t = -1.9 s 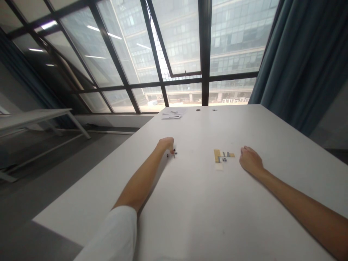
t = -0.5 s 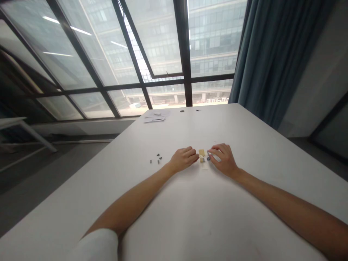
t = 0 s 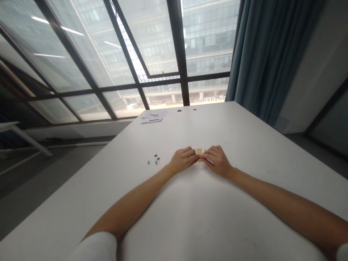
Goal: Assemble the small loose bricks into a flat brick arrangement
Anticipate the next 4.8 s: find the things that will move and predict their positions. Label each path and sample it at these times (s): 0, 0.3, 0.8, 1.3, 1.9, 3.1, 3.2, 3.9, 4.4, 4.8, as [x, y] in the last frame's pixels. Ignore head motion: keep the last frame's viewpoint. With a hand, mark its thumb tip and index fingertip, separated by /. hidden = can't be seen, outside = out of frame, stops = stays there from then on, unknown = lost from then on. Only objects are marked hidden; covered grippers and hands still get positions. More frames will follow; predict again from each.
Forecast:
left hand: [198, 159]/[197, 158] [199, 153]/[199, 154] [201, 151]/[202, 152] [205, 154]/[204, 151] stops
right hand: [203, 158]/[201, 159] [214, 146]/[210, 145] [214, 147]/[212, 147] [207, 151]/[208, 151] [209, 155]/[207, 152] stops

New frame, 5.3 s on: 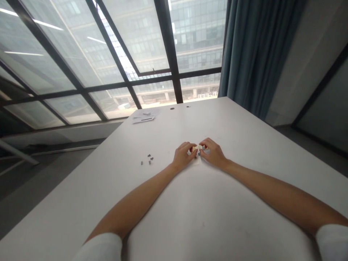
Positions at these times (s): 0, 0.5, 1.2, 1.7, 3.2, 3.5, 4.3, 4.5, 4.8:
small cream flat brick: [200, 147] [199, 146] [201, 147] [200, 147] [200, 147] [200, 147] [208, 137] [211, 143] [207, 151]
right hand: [202, 149]/[200, 148] [200, 148]/[198, 146] [202, 149]/[201, 148] [202, 150]/[201, 148] [203, 150]/[201, 148] [203, 150]/[201, 149] [209, 140]/[207, 138] [212, 145]/[211, 143] [209, 153]/[208, 151]

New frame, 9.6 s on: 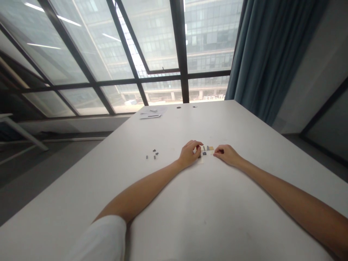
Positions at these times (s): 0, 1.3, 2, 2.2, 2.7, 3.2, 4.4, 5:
small gray brick: [147, 157] [147, 157] [151, 156] [166, 146] [206, 151] [207, 154] stops
left hand: [199, 148]/[203, 147] [142, 153]/[143, 152] [150, 155]/[151, 156] [164, 147]/[164, 147] [204, 154]/[205, 153] stops
right hand: [214, 154]/[215, 156] [221, 149]/[218, 152] [220, 149]/[218, 152] [219, 148]/[217, 151] [213, 153]/[210, 151] [211, 154]/[210, 156] stops

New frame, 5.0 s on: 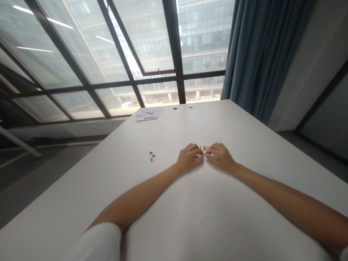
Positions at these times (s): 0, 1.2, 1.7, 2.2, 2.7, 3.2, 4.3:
left hand: [202, 156]/[202, 155] [196, 149]/[198, 151] stops

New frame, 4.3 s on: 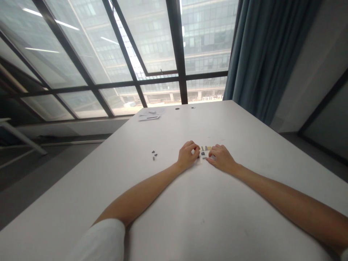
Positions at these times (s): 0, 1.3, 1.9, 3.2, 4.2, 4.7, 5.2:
small gray brick: [154, 159] [154, 159] [154, 159] [154, 159] [166, 153] [206, 156] [206, 158]
left hand: [197, 149]/[199, 151] [186, 143]/[188, 145] [186, 143]/[188, 146] [157, 141]/[158, 142] [165, 155]/[164, 155] [204, 158]/[204, 157] [205, 159]/[205, 158]
right hand: [208, 158]/[211, 158] [219, 146]/[219, 140] [219, 145]/[218, 142] [220, 146]/[219, 143] [220, 145]/[219, 144] [213, 150]/[211, 150] [209, 158]/[209, 158]

